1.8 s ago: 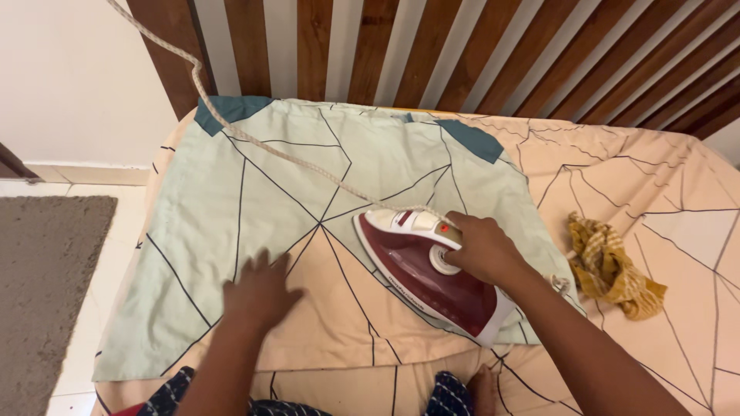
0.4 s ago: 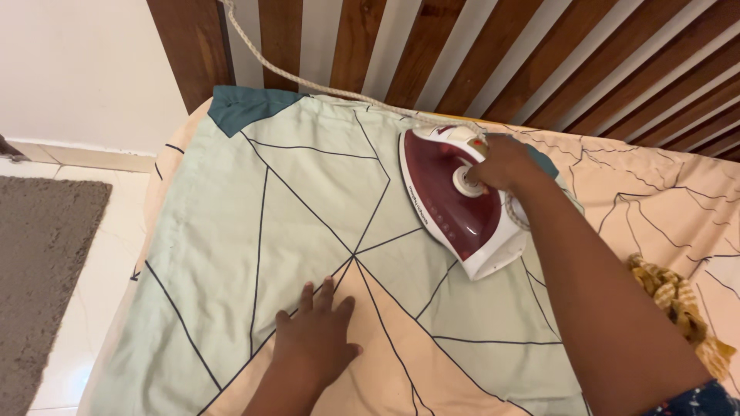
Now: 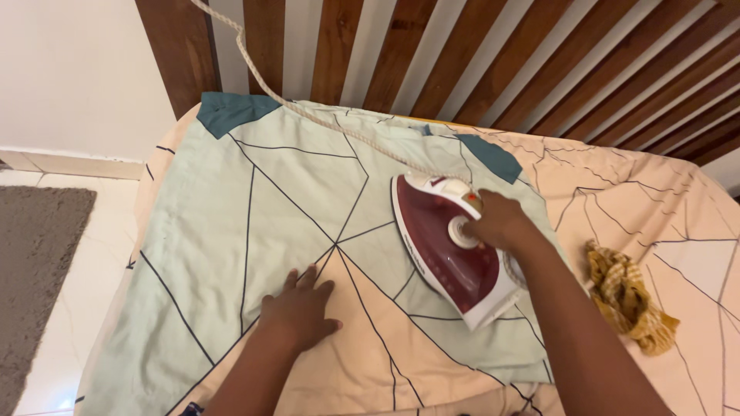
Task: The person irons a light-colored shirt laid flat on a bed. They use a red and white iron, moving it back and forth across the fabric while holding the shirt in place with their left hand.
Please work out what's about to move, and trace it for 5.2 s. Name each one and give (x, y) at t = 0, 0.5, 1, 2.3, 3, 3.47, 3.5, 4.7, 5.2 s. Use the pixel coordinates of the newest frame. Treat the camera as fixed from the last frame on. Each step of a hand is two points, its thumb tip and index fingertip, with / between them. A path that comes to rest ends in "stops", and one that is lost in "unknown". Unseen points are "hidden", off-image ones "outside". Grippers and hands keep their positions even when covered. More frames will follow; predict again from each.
red and white iron: (453, 245) (467, 276) (450, 225) (452, 233) (466, 280) (451, 243) (450, 239) (427, 187) (449, 243)
right hand: (465, 230)/(474, 208) (478, 262)/(490, 240) (460, 205)/(472, 182) (463, 220)/(471, 197) (478, 269)/(492, 241) (462, 226)/(474, 203) (461, 222)/(472, 200) (435, 173)/(449, 152) (460, 226)/(471, 205)

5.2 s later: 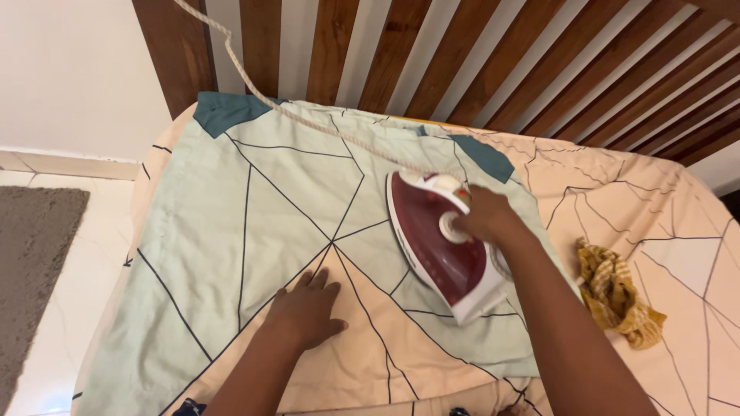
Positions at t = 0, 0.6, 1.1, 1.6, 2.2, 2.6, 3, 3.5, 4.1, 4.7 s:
red and white iron: (444, 240) (458, 279) (443, 238) (430, 200) (421, 179) (424, 197) (451, 259) (461, 286) (445, 249) (423, 209)
right hand: (455, 223)/(465, 203) (468, 267)/(482, 240) (456, 220)/(467, 198) (440, 184)/(451, 165) (431, 164)/(443, 148) (434, 182)/(445, 162) (464, 243)/(477, 205) (472, 274)/(485, 243) (457, 232)/(464, 209) (432, 192)/(442, 162)

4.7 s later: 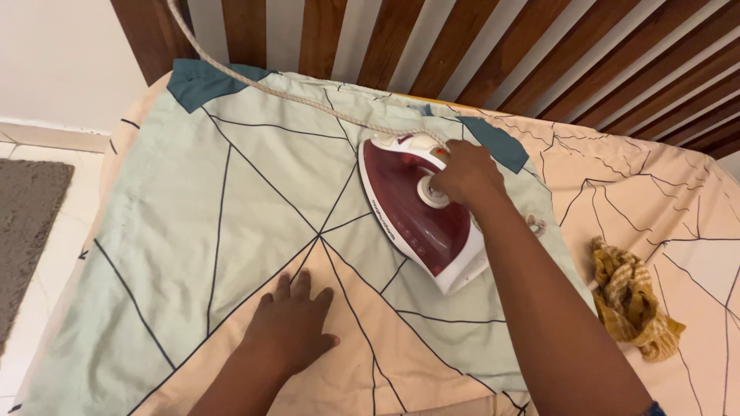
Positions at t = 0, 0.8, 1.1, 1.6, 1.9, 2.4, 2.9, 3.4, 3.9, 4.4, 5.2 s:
red and white iron: (423, 206) (407, 180) (411, 197) (428, 277) (427, 298) (402, 264) (365, 214) (370, 237) (419, 298) (445, 314) (401, 254)
left hand: (333, 344)/(325, 291) (334, 341)/(327, 289) (331, 342)/(325, 290) (322, 342)/(318, 291) (321, 342)/(315, 292) (324, 340)/(312, 296) (322, 335)/(311, 288) (299, 324)/(290, 276) (290, 323)/(275, 278) (294, 325)/(279, 281) (306, 324)/(289, 276)
right hand: (434, 187)/(447, 152) (410, 165)/(420, 146) (416, 182)/(431, 154) (446, 267)/(441, 241) (446, 293)/(443, 254) (415, 253)/(421, 205) (376, 199)/(381, 151) (385, 229)/(375, 189) (441, 292)/(430, 246) (456, 306)/(469, 268) (416, 246)/(418, 207)

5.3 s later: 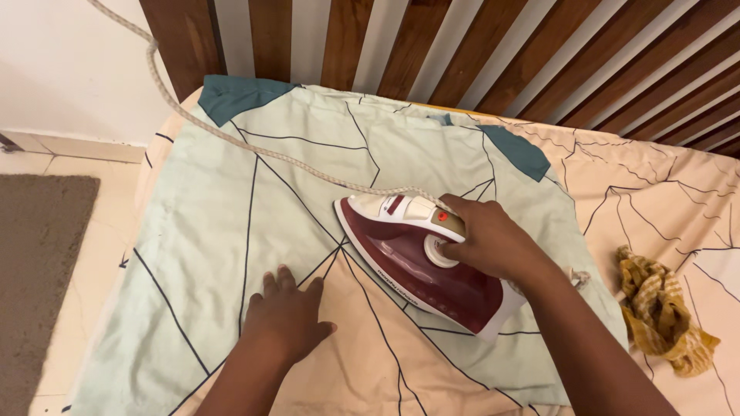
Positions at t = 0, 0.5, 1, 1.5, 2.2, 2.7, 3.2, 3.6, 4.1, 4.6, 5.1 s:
red and white iron: (423, 260) (418, 276) (451, 310) (485, 313) (455, 277) (444, 277) (431, 300) (438, 339) (417, 329) (411, 300) (432, 287)
right hand: (439, 251)/(437, 213) (449, 278)/(414, 230) (479, 311)/(453, 266) (501, 302)/(508, 260) (469, 269)/(468, 232) (458, 276)/(448, 236) (460, 306)/(434, 266) (479, 350)/(435, 307) (442, 329)/(427, 280) (432, 293)/(433, 241) (448, 276)/(454, 230)

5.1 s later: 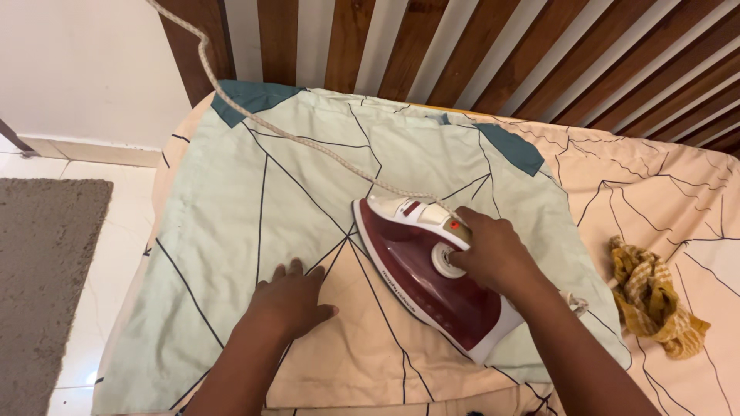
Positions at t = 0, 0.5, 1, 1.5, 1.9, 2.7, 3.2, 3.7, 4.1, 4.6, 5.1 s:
red and white iron: (435, 272) (467, 268) (487, 283) (477, 273) (453, 264) (424, 284) (417, 290) (417, 281) (433, 275) (478, 280) (468, 275)
right hand: (449, 260)/(455, 218) (485, 256)/(496, 213) (504, 270)/(512, 230) (490, 264)/(494, 238) (472, 264)/(464, 233) (459, 293)/(432, 259) (452, 293)/(429, 251) (435, 272)/(436, 232) (451, 265)/(459, 226) (495, 272)/(494, 242) (484, 266)/(482, 231)

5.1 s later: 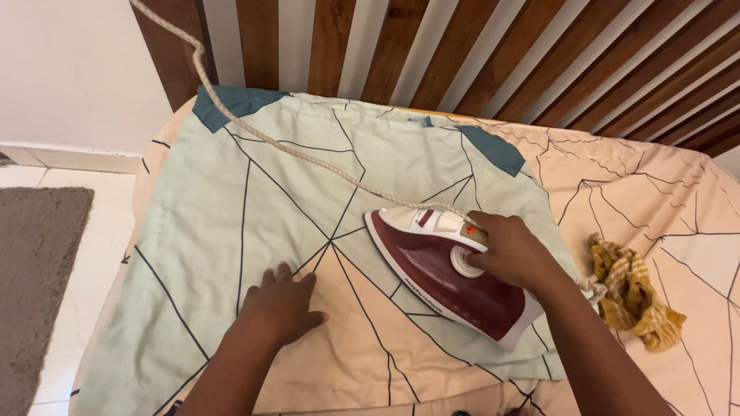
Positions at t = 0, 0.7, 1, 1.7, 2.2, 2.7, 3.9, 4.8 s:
red and white iron: (453, 270) (411, 272) (392, 276) (389, 273) (411, 272) (435, 289) (403, 250) (389, 219)
right hand: (469, 261)/(465, 227) (440, 273)/(421, 243) (429, 284)/(398, 241) (413, 274)/(406, 234) (428, 263)/(431, 229) (454, 280)/(454, 245) (419, 233)/(421, 193) (401, 204)/(408, 168)

